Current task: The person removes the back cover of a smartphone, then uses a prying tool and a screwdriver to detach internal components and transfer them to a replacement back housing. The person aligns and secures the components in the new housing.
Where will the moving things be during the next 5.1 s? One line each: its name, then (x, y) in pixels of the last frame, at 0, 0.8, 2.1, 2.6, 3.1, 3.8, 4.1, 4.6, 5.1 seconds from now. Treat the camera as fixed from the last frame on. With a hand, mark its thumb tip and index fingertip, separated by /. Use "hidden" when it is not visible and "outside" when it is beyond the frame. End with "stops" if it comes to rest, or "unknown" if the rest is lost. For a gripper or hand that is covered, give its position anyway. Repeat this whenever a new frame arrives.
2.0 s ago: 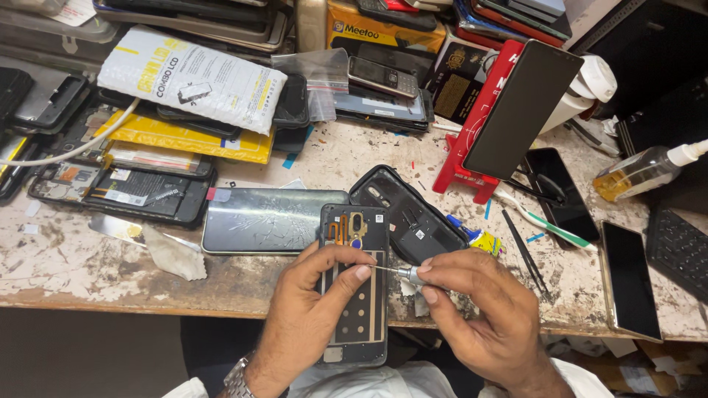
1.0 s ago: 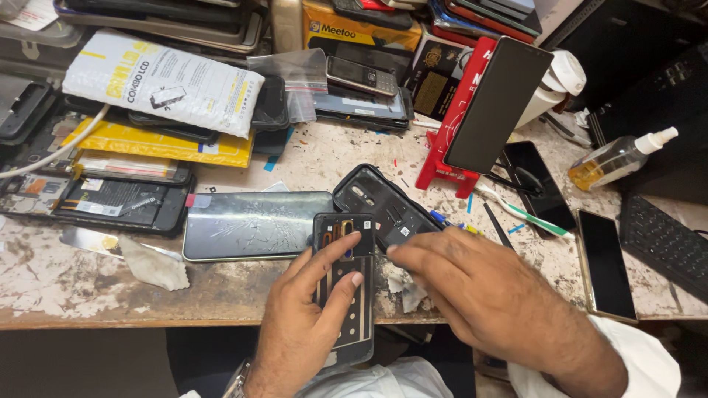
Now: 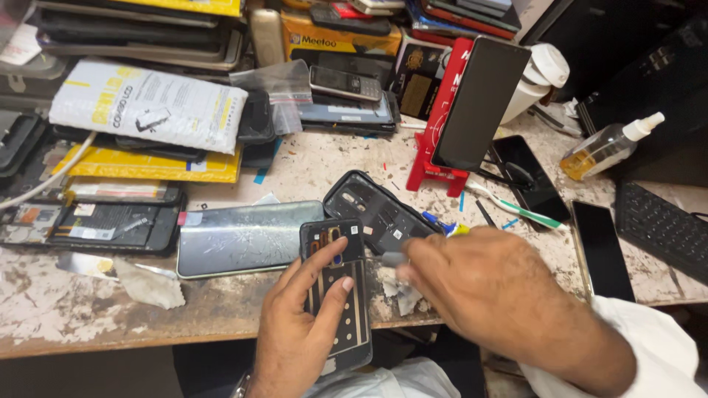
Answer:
opened black smartphone with exposed internals: (336, 296) (335, 295) (323, 269) stops
silver precision screwdriver: (400, 260) (391, 258) (438, 230) (433, 237) (426, 241) (425, 240) (396, 264) stops
left hand: (346, 283)/(342, 242) (343, 280)/(339, 240) (334, 291)/(338, 271) (339, 280)/(341, 257) (340, 279)/(341, 261) (342, 278)/(343, 262) (340, 278)/(343, 261) (336, 272)/(339, 265) (338, 271)/(339, 266)
right hand: (401, 274)/(414, 256) (392, 275)/(371, 238) (436, 234)/(437, 226) (420, 244)/(421, 233) (422, 249)/(424, 240) (422, 248)/(425, 238) (399, 271)/(405, 258) (399, 271)/(406, 258) (393, 275)/(401, 261)

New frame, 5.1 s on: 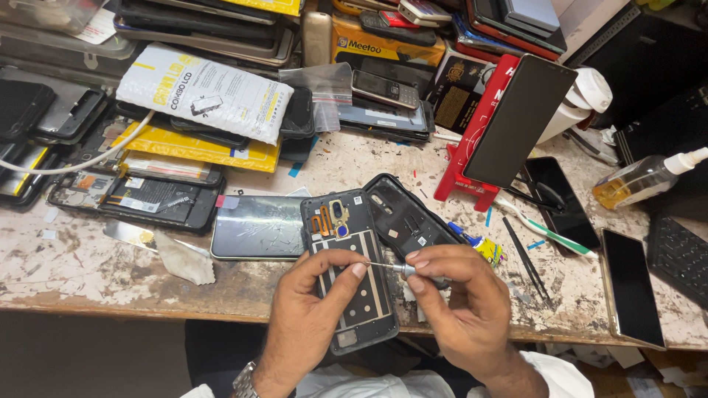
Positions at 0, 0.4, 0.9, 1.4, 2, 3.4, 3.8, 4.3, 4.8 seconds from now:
opened black smartphone with exposed internals: (350, 271) (349, 270) (345, 271) (348, 274) (351, 269) (351, 284) stops
silver precision screwdriver: (416, 271) (412, 274) (433, 273) (423, 275) (419, 273) (419, 223) (412, 224) (417, 217) (416, 216)
left hand: (361, 271)/(361, 266) (360, 272)/(361, 265) (356, 274)/(357, 270) (360, 278)/(360, 275) (357, 270)/(364, 267) (357, 285)/(371, 267) stops
right hand: (415, 281)/(425, 269) (410, 286)/(423, 273) (436, 278)/(449, 266) (430, 279)/(441, 266) (417, 285)/(430, 271) (416, 233)/(427, 220) (405, 237)/(410, 223) (419, 229)/(436, 214) (417, 229)/(433, 211)

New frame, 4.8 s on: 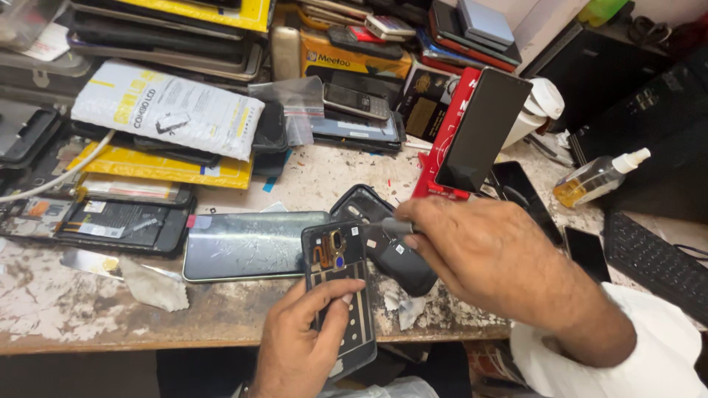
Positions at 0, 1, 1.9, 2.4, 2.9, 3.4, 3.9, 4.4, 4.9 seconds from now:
silver precision screwdriver: (402, 226) (398, 222) (416, 206) (423, 220) (406, 277) (403, 280) (403, 281) (402, 282) (379, 239)
left hand: (344, 301)/(359, 285) (346, 303)/(361, 285) (343, 295)/(356, 279) (345, 292)/(355, 277) (362, 295)/(359, 282) (358, 294)/(356, 284) (353, 290)/(355, 283) (354, 292)/(356, 284) (348, 301)/(359, 281)
right hand: (404, 238)/(418, 220) (398, 244)/(385, 215) (415, 205)/(411, 193) (414, 225)/(412, 212) (416, 288)/(417, 268) (409, 292)/(410, 273) (411, 294)/(412, 275) (411, 295)/(413, 276) (387, 253)/(387, 234)

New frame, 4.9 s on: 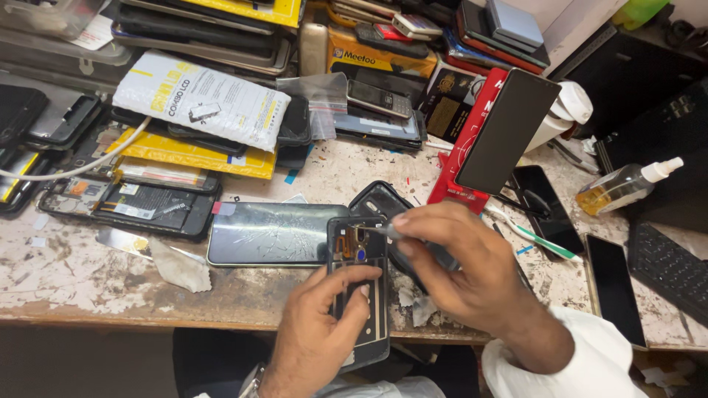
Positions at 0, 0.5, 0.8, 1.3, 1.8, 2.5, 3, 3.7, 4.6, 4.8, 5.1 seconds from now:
opened black smartphone with exposed internals: (358, 292) (353, 294) (354, 297) (353, 296) (356, 296) (355, 295) (360, 296) (352, 287) (342, 251) stops
silver precision screwdriver: (397, 232) (371, 228) (373, 230) (368, 225) (367, 229) (363, 225) (400, 221) (468, 232) (448, 294) (444, 293) (441, 289)
left hand: (362, 293)/(373, 273) (361, 293)/(373, 274) (360, 298)/(373, 277) (361, 297)/(373, 275) (360, 296)/(373, 274) (362, 298)/(375, 275) (363, 298)/(375, 277) (355, 286)/(363, 265) (355, 284)/(348, 231) stops
right hand: (403, 247)/(406, 227) (381, 244)/(379, 225) (374, 246)/(370, 213) (372, 249)/(361, 218) (379, 248)/(364, 211) (381, 254)/(363, 227) (402, 231)/(398, 208) (459, 232)/(460, 222) (451, 306)/(454, 290) (447, 306)/(448, 291) (444, 303)/(443, 290)

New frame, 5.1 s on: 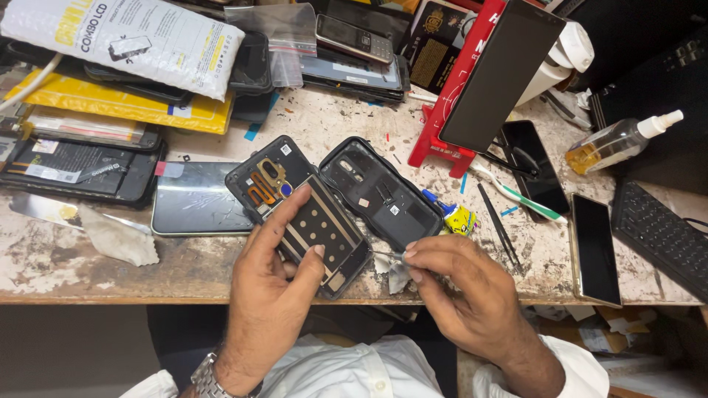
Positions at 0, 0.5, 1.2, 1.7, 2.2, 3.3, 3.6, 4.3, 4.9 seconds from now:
silver precision screwdriver: (413, 258) (412, 260) (409, 252) (409, 254) (404, 255) (397, 258) (400, 257) (393, 252) (413, 252)
right hand: (415, 273)/(414, 259) (413, 275)/(412, 261) (410, 270)/(409, 256) (401, 276)/(397, 241) (408, 275)/(405, 244) (408, 278)/(399, 253) (406, 273)/(399, 239) (405, 276)/(395, 248) (417, 263)/(424, 246)

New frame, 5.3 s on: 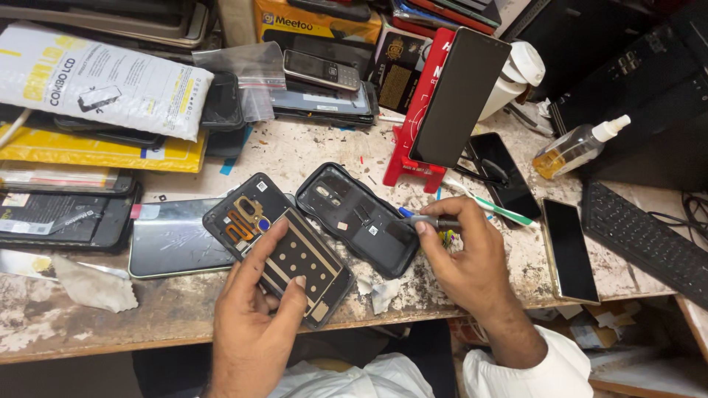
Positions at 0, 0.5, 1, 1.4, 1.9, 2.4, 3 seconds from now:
opened black smartphone with exposed internals: (280, 250) (280, 250) (271, 241) (269, 241) stops
silver precision screwdriver: (427, 222) (423, 223) (398, 289) (371, 308) (370, 310) (363, 312) (339, 322)
left hand: (296, 286)/(282, 225) (298, 284)/(283, 224) (292, 279)/(265, 214) stops
right hand: (422, 226)/(435, 214) (418, 227)/(429, 214) (404, 305)/(420, 290) (378, 322)/(391, 309) (376, 323)/(389, 312) (370, 328)/(375, 319) (355, 339)/(337, 319)

